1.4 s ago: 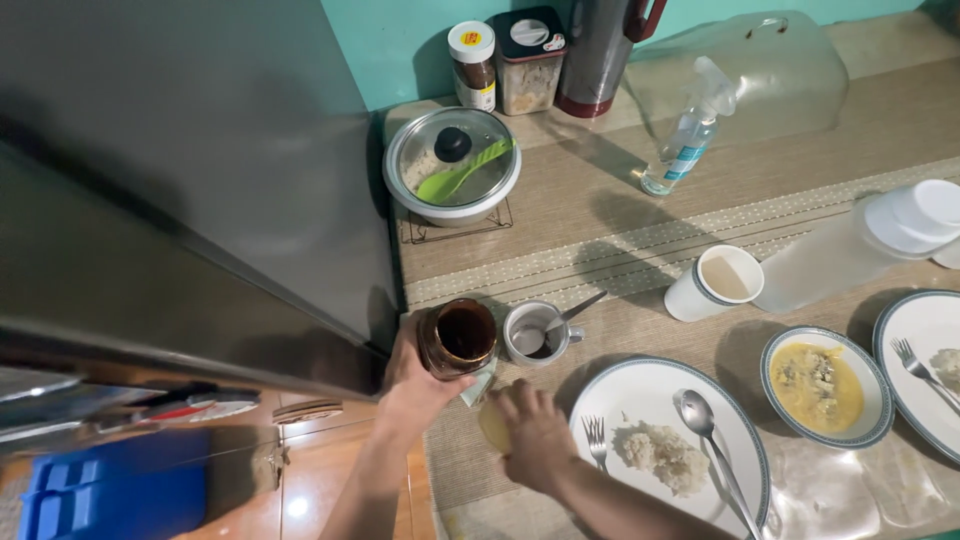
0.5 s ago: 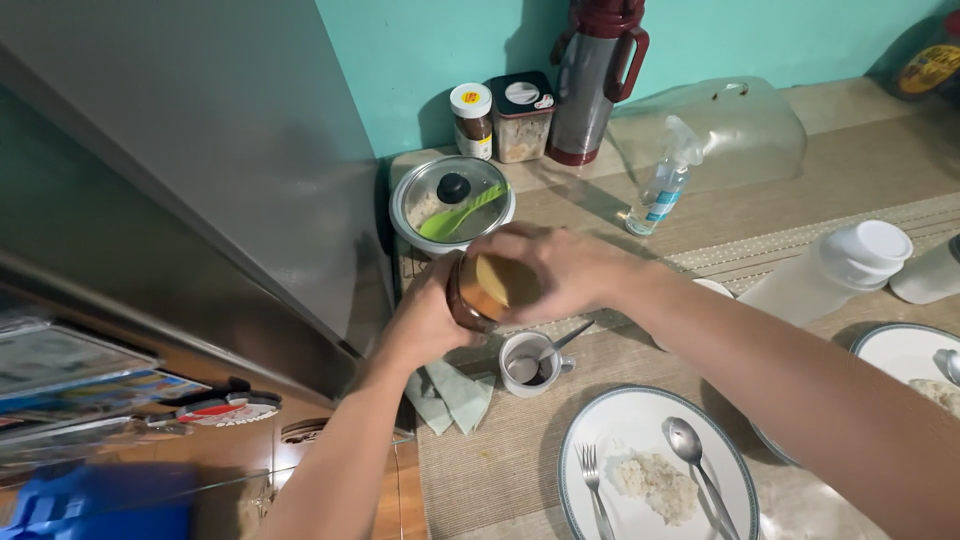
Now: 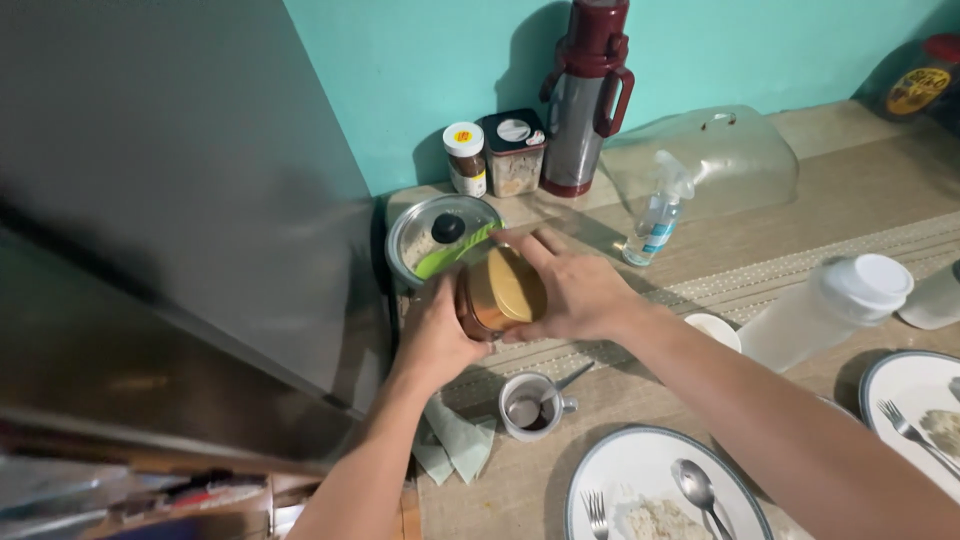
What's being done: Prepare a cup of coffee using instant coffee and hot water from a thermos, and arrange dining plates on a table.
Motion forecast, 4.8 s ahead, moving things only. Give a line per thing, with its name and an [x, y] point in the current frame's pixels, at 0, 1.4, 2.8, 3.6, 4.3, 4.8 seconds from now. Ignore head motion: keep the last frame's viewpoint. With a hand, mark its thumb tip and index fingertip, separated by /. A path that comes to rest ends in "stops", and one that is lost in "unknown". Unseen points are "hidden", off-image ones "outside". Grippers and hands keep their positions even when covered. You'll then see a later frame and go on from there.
glass instant coffee jar: [477, 305] [430, 169] [421, 160] stops
gold jar lid: [509, 285] [420, 136] [412, 127] stops
maroon and steel thermos: [582, 105] [582, 105] [582, 105] [592, 125] [583, 209] [593, 288]
maroon thermos cup lid with handle: [598, 21] [598, 21] [598, 21] [615, 37] [603, 124] [617, 207]
left hand: [492, 343]/[460, 260] [436, 165]/[407, 125] [426, 155]/[383, 116] [505, 145]/[474, 115] [552, 138]/[520, 110] [610, 234]/[571, 178]
right hand: [509, 348]/[494, 226] [502, 162]/[494, 137] [583, 116]/[609, 81] [591, 111]/[599, 102] [602, 196]/[610, 202] [632, 280]/[630, 291]

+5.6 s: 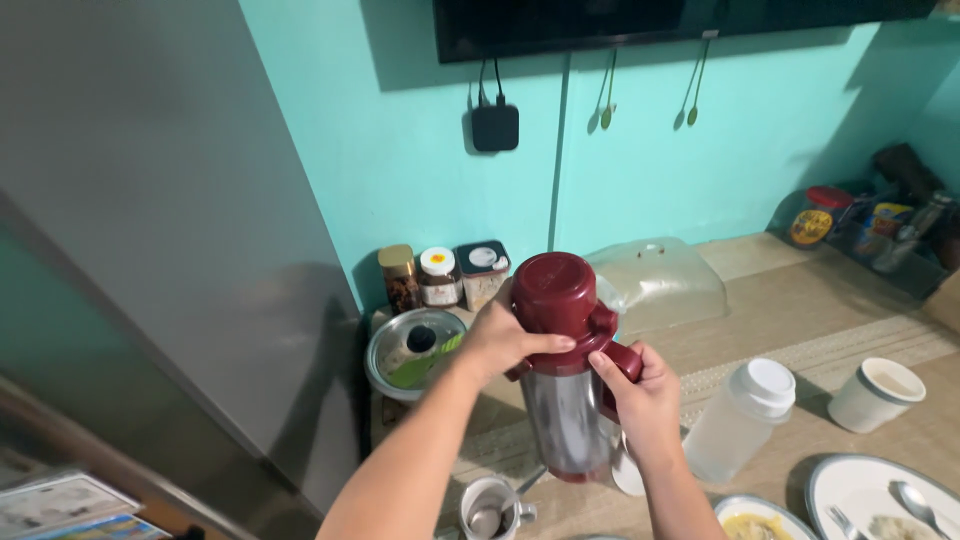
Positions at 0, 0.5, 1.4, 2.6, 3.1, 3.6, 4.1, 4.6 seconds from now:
maroon and steel thermos: [562, 382] [558, 382] [547, 377] [526, 388] stops
maroon thermos cup lid with handle: [555, 293] [564, 273] [550, 301] [528, 314] stops
white paper cup: [629, 468] [629, 468] [629, 468] [680, 475] [636, 454] [623, 451] stops
left hand: [571, 349]/[554, 281] [573, 345]/[536, 254] [556, 361]/[536, 283] [535, 361]/[501, 316] [531, 358]/[494, 325] [530, 358]/[491, 313] [558, 357]/[504, 302] [534, 358]/[522, 295]
right hand: [599, 353]/[619, 375] [606, 347]/[624, 370] [604, 350]/[622, 379] [697, 486]/[732, 471] [640, 480]/[626, 459] [614, 433]/[622, 399] [557, 374]/[560, 372] [553, 381]/[558, 370]

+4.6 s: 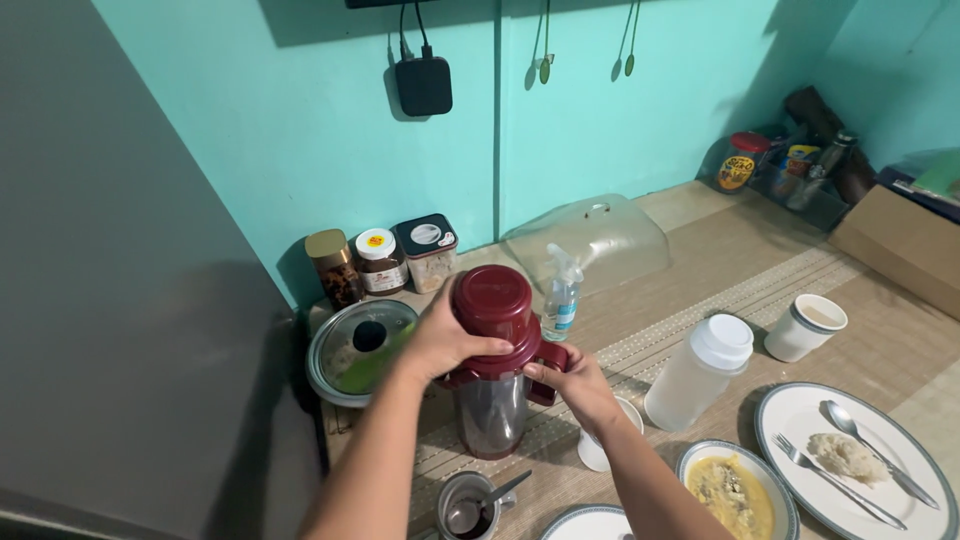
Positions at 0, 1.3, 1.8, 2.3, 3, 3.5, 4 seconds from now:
maroon and steel thermos: [494, 378] [493, 371] [491, 370] [495, 375] [497, 374] [491, 362] [492, 359]
maroon thermos cup lid with handle: [494, 301] [394, 261] [349, 465] [373, 477] stops
maroon inner thermos cup: hidden [493, 297] [494, 294] [494, 301] [433, 265] [367, 461] hidden
left hand: [509, 349]/[485, 278] [430, 295]/[367, 255] [382, 485]/[389, 458] [429, 343]/[409, 312] [444, 234]/[430, 238] [335, 453]/[338, 464] [381, 403]/[346, 392]
right hand: [528, 365]/[530, 351] [522, 361]/[531, 362] [526, 361]/[540, 364] [525, 363]/[537, 368] [527, 366]/[536, 373] [525, 360]/[535, 365] [526, 359]/[530, 348]

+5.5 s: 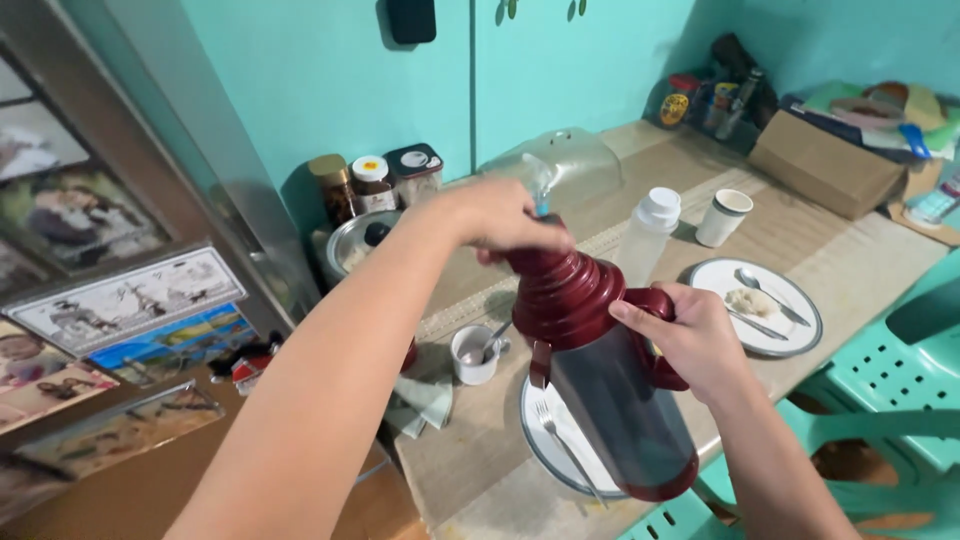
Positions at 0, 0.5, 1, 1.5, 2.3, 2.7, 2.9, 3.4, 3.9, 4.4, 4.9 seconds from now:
maroon and steel thermos: [600, 368] [587, 387] [584, 372] stops
small maroon ribbed screw cap: [537, 249] [498, 378] [516, 407] [506, 400] stops
left hand: [573, 263]/[538, 258] [463, 365]/[499, 364] [481, 411]/[521, 392] [470, 404]/[525, 393] [474, 404]/[533, 393] stops
right hand: [617, 308]/[630, 326] [588, 309]/[613, 335] [556, 316]/[582, 321] [544, 318]/[576, 324] [528, 321]/[554, 323] stops

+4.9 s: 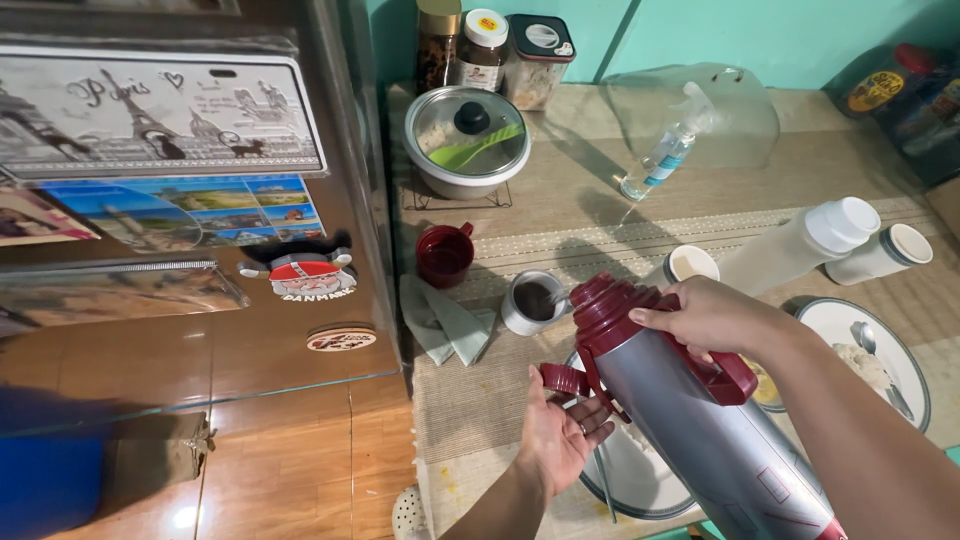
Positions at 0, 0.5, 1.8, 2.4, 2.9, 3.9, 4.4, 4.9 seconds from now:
maroon and steel thermos: [684, 409] [682, 410] [681, 413] [695, 412] [685, 460] [802, 158] [674, 114] [631, 146]
maroon thermos cup lid with handle: [444, 255] [444, 255] [444, 255] [444, 255] [444, 255] [444, 255] [443, 247] [494, 210]
small maroon ribbed screw cap: [562, 380] [563, 378] [560, 380] [606, 243] [634, 237] outside [720, 18] [657, 85]
left hand: [526, 369]/[594, 385] [526, 367]/[592, 381] [522, 370]/[587, 384] [627, 208]/[607, 215] [680, 279]/[648, 226] outside [479, 263]/[480, 261] [533, 200]/[501, 192]
right hand: [633, 315]/[662, 337] [632, 318]/[655, 338] [631, 318]/[654, 336] [725, 329]/[764, 375] [707, 360]/[730, 375] [935, 42]/[906, 69] [801, 47]/[784, 70] [713, 110]/[703, 125]

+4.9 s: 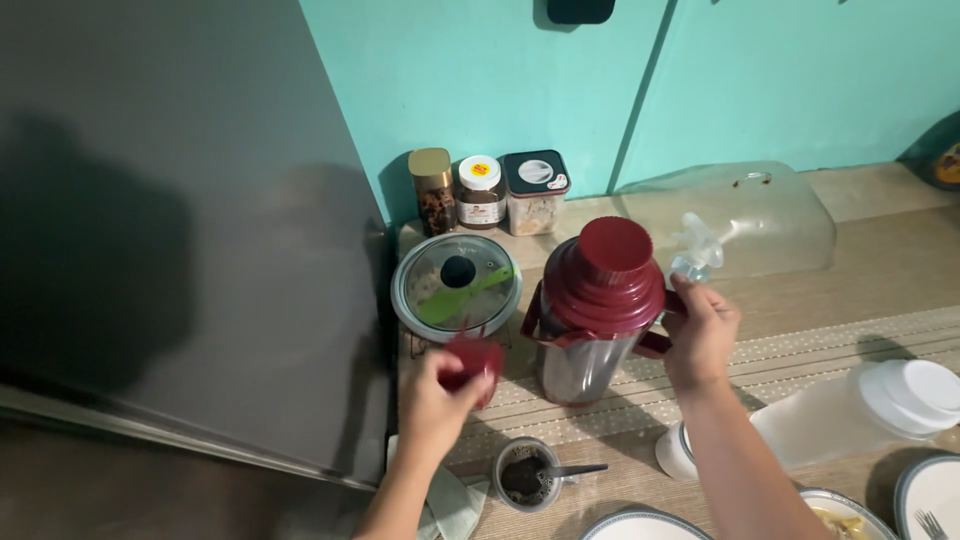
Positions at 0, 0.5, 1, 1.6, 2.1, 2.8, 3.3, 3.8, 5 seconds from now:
maroon and steel thermos: [594, 315] [593, 323] [591, 337] [595, 338] [594, 342] [600, 335] [601, 336] [608, 340] [606, 342]
maroon thermos cup lid with handle: [471, 368] [629, 229] [605, 273] [613, 257] [612, 268] [622, 253] [623, 248] [630, 254] [631, 265]
small maroon ribbed screw cap: [614, 249] [612, 275] hidden hidden hidden hidden hidden hidden hidden
left hand: [488, 380]/[457, 369] [633, 185]/[559, 186] [607, 361]/[579, 239] [614, 355]/[562, 237] [617, 356]/[569, 236] [623, 353]/[563, 235] [630, 356]/[564, 235] [629, 356]/[561, 239] [627, 361]/[556, 254]
right hand: [683, 274]/[674, 292] [682, 285]/[677, 307] [623, 326]/[554, 225] [582, 307]/[622, 233] [628, 330]/[589, 229] [567, 294]/[592, 227] [585, 302]/[618, 246] [585, 293]/[625, 238] [666, 277]/[699, 272]

